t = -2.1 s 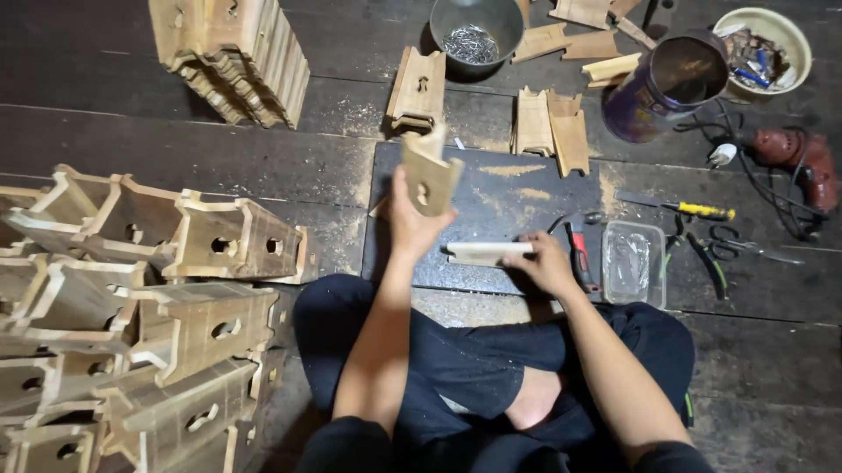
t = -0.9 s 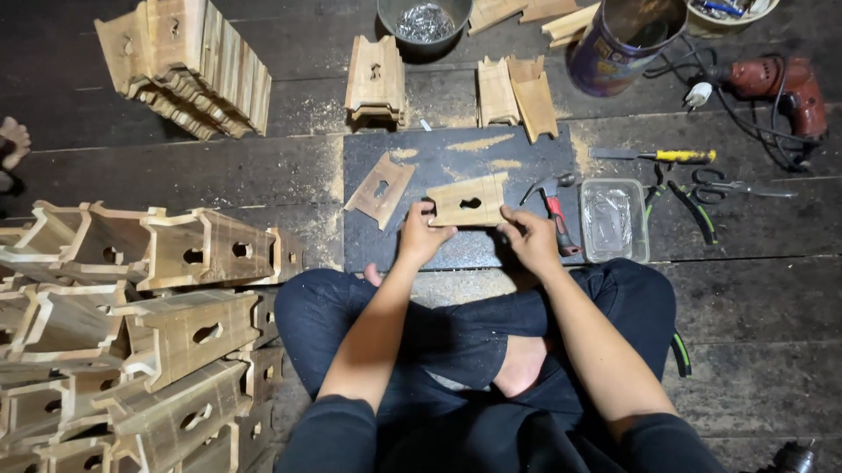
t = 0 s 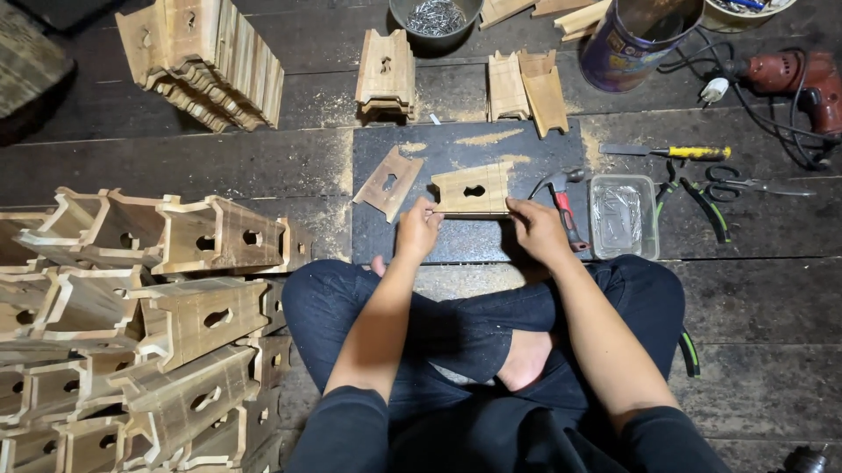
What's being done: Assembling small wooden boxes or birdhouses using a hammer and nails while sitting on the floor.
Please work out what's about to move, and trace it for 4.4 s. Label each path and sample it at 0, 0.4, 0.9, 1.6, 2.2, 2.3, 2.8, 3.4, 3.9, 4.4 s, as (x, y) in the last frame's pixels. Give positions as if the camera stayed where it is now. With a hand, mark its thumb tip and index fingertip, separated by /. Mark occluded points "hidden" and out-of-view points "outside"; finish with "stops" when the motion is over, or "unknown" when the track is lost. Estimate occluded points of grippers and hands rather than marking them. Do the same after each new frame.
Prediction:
left hand: (440, 217)/(437, 209) (446, 221)/(439, 216) (460, 219)/(451, 199) (480, 217)/(480, 209) stops
right hand: (514, 217)/(505, 207) (519, 213)/(510, 203) (516, 214)/(513, 211) (612, 195)/(614, 190) (605, 217)/(608, 212) (606, 218)/(605, 211) (618, 203)/(619, 184) (519, 207)/(509, 169) (511, 215)/(500, 175) (511, 211)/(495, 180)

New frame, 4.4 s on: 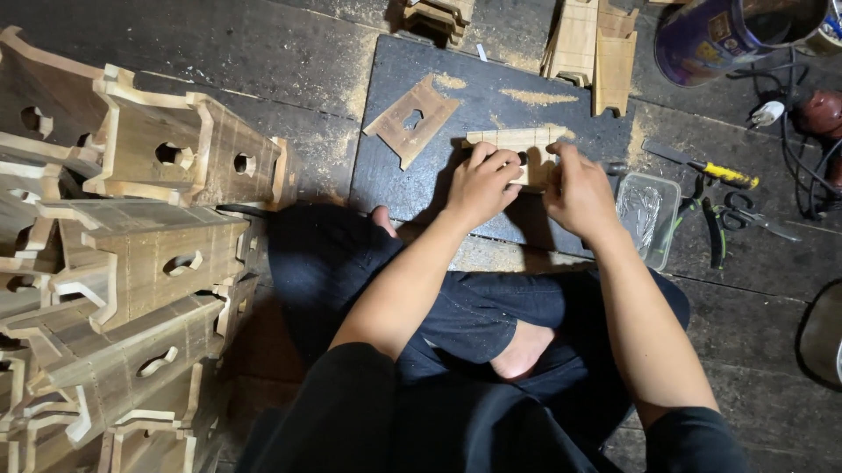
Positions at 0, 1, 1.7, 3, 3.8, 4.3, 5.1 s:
claw hammer with red and black handle: (593, 193) (593, 193) (593, 193) (593, 193) (590, 191) (585, 192) (596, 211)
small metal nail: hidden (549, 187) (532, 186) (548, 187) hidden hidden hidden
right hand: (553, 191)/(552, 150) (552, 185)/(549, 180) (546, 187)/(544, 186) (554, 196)/(558, 194) (569, 227)/(592, 198) (589, 227)/(588, 193) (587, 238)/(593, 222)

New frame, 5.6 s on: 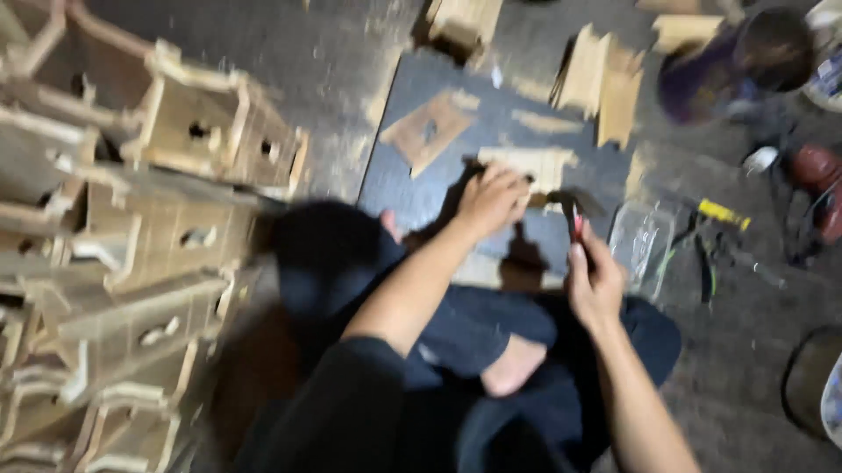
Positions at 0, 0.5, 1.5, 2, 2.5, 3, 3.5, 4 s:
claw hammer with red and black handle: (576, 226) (581, 225) (627, 256) (628, 251) (708, 309) (558, 249) (553, 242) (553, 242)
left hand: (527, 202)/(525, 195) (526, 196)/(521, 190) (528, 217)/(524, 203) (528, 203)/(522, 194) (525, 204)/(526, 188) (524, 186)/(524, 160) (520, 201)/(527, 184) (525, 202)/(544, 174)
right hand: (577, 250)/(582, 229) (576, 243)/(577, 224) (610, 274)/(622, 256) (614, 267)/(633, 252) (681, 338)/(716, 315) (556, 279)/(563, 254) (681, 254)/(709, 245) (664, 250)/(699, 253)

